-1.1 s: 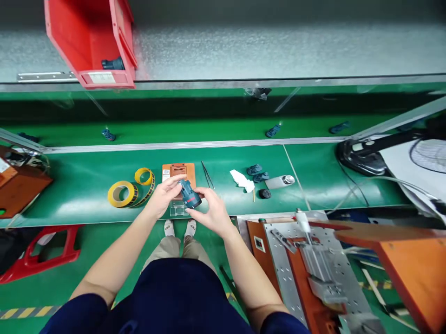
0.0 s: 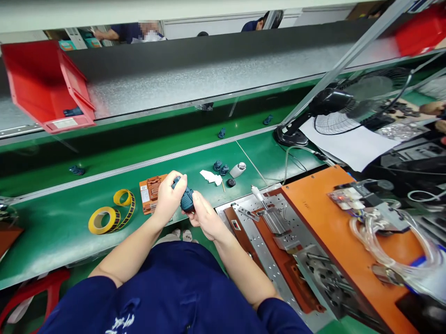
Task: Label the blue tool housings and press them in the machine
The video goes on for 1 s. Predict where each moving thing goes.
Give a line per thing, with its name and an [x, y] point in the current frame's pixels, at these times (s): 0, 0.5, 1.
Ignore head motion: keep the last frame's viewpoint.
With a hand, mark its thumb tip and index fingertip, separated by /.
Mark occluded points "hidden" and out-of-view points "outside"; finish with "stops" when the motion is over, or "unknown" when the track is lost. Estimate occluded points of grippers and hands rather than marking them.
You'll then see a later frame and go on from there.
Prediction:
blue tool housing: [185, 197] [176, 182] [188, 181]
left hand: [186, 177]/[185, 185] [173, 167]/[179, 167] [183, 188]/[187, 167]
right hand: [193, 193]/[185, 201] [171, 196]/[179, 177] [184, 196]/[193, 179]

